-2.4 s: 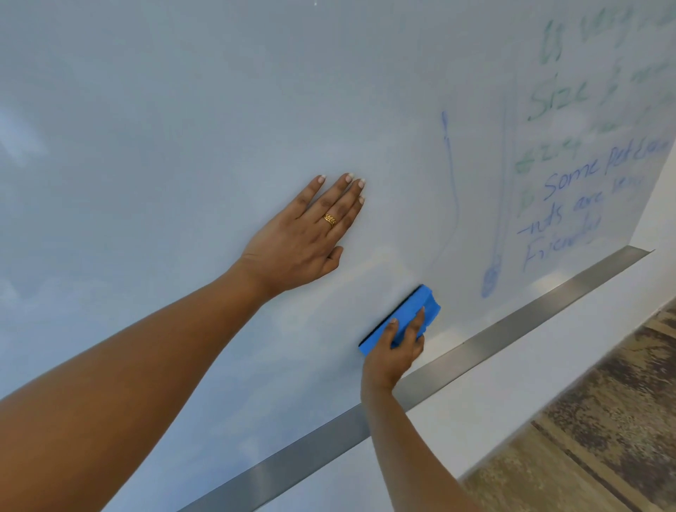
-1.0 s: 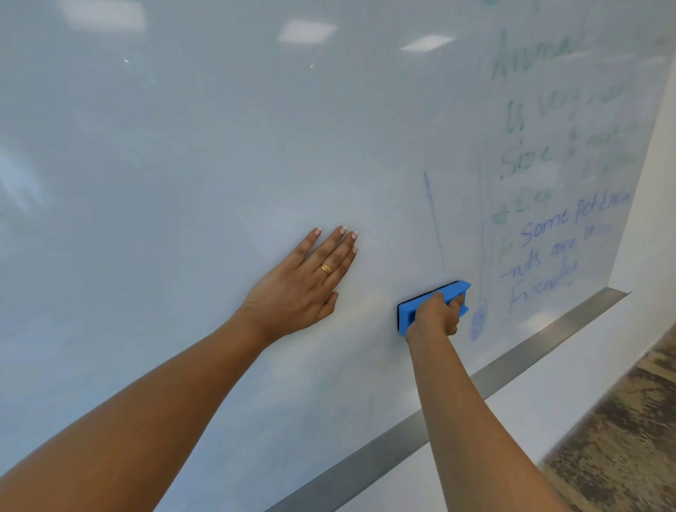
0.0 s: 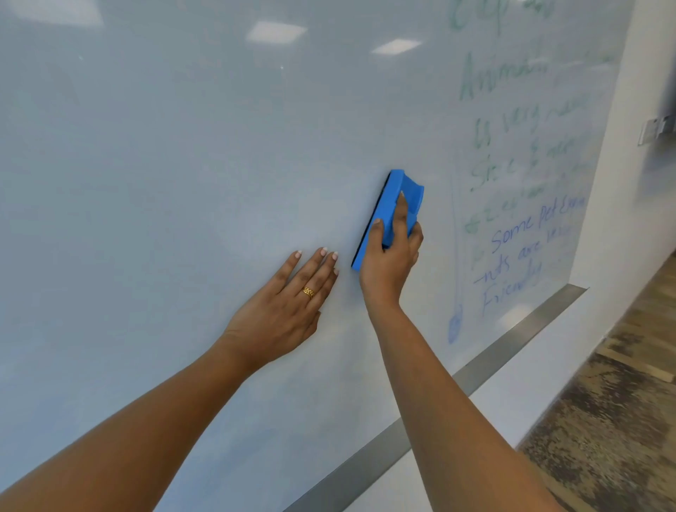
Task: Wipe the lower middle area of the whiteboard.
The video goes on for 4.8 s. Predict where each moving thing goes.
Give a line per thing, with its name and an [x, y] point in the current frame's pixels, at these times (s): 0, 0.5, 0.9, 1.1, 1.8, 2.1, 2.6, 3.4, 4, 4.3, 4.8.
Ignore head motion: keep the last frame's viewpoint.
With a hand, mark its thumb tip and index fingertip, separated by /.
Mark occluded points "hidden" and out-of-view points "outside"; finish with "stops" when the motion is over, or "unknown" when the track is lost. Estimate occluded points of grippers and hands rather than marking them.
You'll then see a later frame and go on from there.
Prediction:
blue whiteboard eraser: [390, 216] [411, 271] [419, 196] [436, 171] [449, 248] [448, 171] [449, 240] [449, 269] [451, 235] [451, 302] [452, 348]
left hand: [321, 302]/[335, 258] [322, 302]/[334, 259] [360, 270]/[370, 230] [388, 248]/[396, 206] [399, 246]/[408, 204] [399, 246]/[410, 204] [400, 248]/[410, 207] [401, 248]/[411, 209] [402, 251]/[411, 211] [404, 257]/[411, 216] [405, 257]/[413, 216]
right hand: [381, 219]/[404, 193] [408, 267]/[430, 254] [404, 197]/[428, 171] [423, 174]/[445, 147] [441, 244]/[464, 229] [438, 167]/[461, 149] [441, 238]/[462, 224] [450, 257]/[468, 252] [445, 233]/[464, 218] [452, 296]/[467, 292] [458, 339]/[470, 342]

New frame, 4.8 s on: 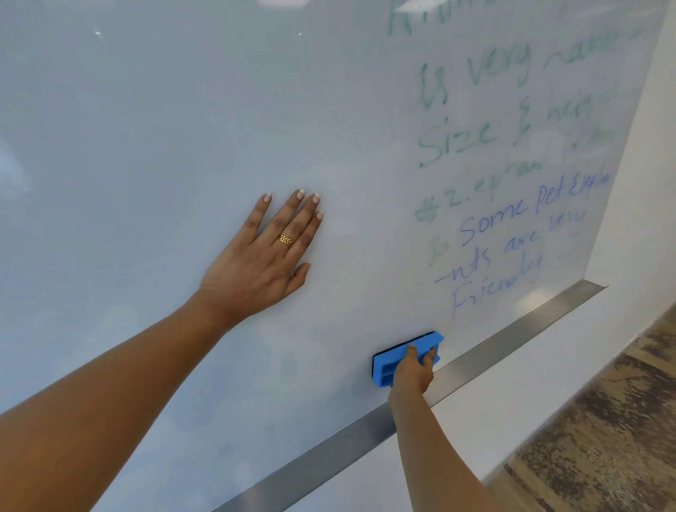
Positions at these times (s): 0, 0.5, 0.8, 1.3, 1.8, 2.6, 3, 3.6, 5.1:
blue whiteboard eraser: [407, 357] [392, 337] [374, 261] [367, 135] outside hidden hidden hidden hidden
left hand: [311, 254]/[318, 201] [310, 254]/[317, 203] [309, 254]/[316, 204] [300, 241]/[308, 191] outside unknown
right hand: [412, 348]/[431, 351] [401, 326]/[422, 328] [369, 258]/[396, 243] [350, 145]/[366, 95] outside unknown

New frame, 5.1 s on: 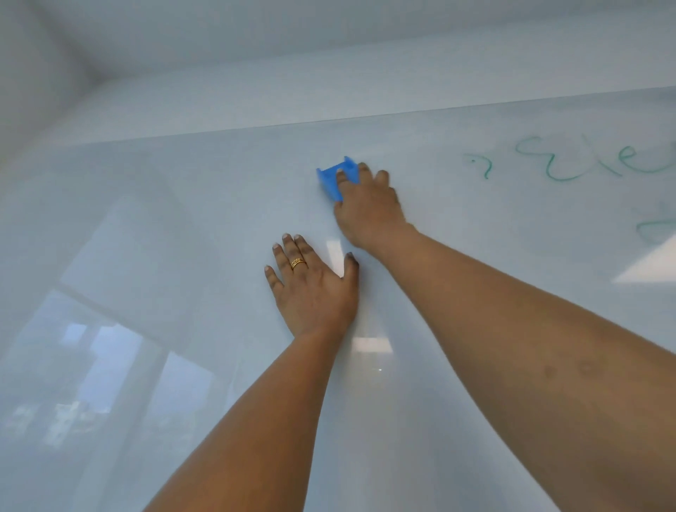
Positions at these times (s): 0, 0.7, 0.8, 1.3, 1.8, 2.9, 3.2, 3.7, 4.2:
blue whiteboard eraser: [344, 184] [509, 147] [524, 148] [473, 174] [605, 147] [569, 130] [639, 127] [519, 157] outside
left hand: [344, 252]/[290, 230] [434, 239]/[397, 206] [437, 242]/[400, 207] [461, 238]/[417, 208] [507, 228]/[457, 199] [512, 231]/[462, 199] [513, 231]/[463, 199] [513, 230]/[464, 200] [564, 221]/[514, 194]
right hand: [342, 192]/[341, 160] [508, 153]/[511, 127] [523, 155]/[532, 128] [479, 187]/[470, 160] [616, 157]/[609, 131] [572, 138]/[569, 108] [639, 140]/[644, 106] [525, 169]/[517, 133] outside

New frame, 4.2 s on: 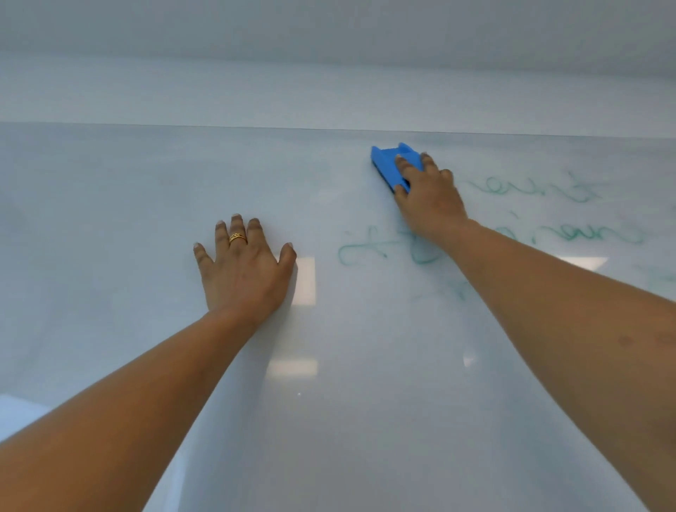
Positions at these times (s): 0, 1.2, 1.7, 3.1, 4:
blue whiteboard eraser: [399, 171] [427, 169] [517, 168] [482, 170] [592, 172]
left hand: [282, 241]/[249, 213] [390, 216]/[376, 202] [417, 218]/[397, 213] [417, 221]/[400, 204] [503, 216]/[467, 218]
right hand: [398, 180]/[401, 150] [434, 181]/[425, 155] [518, 182]/[511, 155] [488, 181]/[479, 155] [597, 178]/[590, 154]

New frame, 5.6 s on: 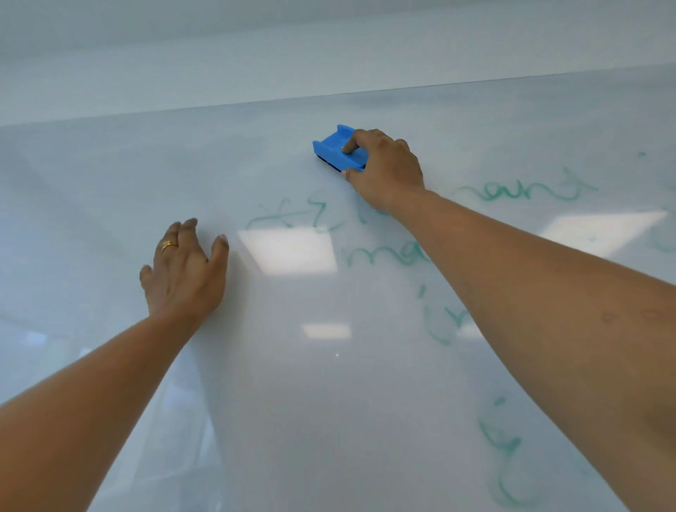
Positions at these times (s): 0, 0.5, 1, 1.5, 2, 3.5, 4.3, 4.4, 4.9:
blue whiteboard eraser: [345, 152] [256, 193] [295, 197] [235, 209] [272, 203] [449, 180] [498, 175] [475, 181] [535, 174]
left hand: [217, 235]/[189, 217] [214, 258]/[186, 229] [211, 269]/[179, 239] [211, 271]/[179, 238] [257, 256]/[230, 220] [390, 227]/[356, 207] [423, 221]/[392, 212] [431, 222]/[397, 210] [531, 216]/[491, 200]
right hand: [349, 165]/[347, 147] [258, 201]/[258, 189] [303, 203]/[300, 190] [244, 218]/[241, 201] [276, 209]/[264, 185] [461, 189]/[445, 165] [512, 185]/[493, 160] [493, 189]/[469, 165] [551, 183]/[532, 157]

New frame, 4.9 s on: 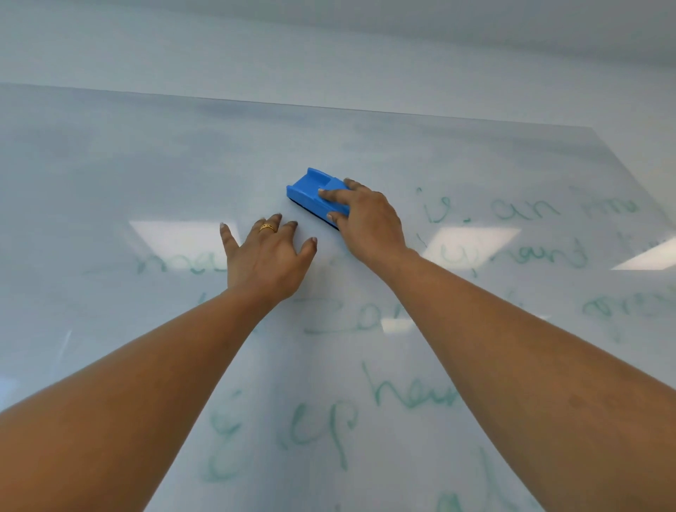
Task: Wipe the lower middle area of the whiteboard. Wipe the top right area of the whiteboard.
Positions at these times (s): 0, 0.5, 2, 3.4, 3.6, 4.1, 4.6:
blue whiteboard eraser: [322, 198] [414, 194] [421, 187] [479, 193] [455, 202] [523, 198] [597, 188]
left hand: [309, 234]/[293, 217] [309, 236]/[295, 220] [313, 234]/[294, 221] [468, 237]/[437, 219] [469, 237]/[432, 221] [530, 233]/[494, 216] [584, 229]/[539, 221]
right hand: [331, 208]/[322, 184] [421, 203]/[415, 181] [422, 192]/[424, 171] [491, 203]/[476, 181] [470, 212]/[452, 187] [536, 207]/[523, 184] [612, 197]/[600, 173]

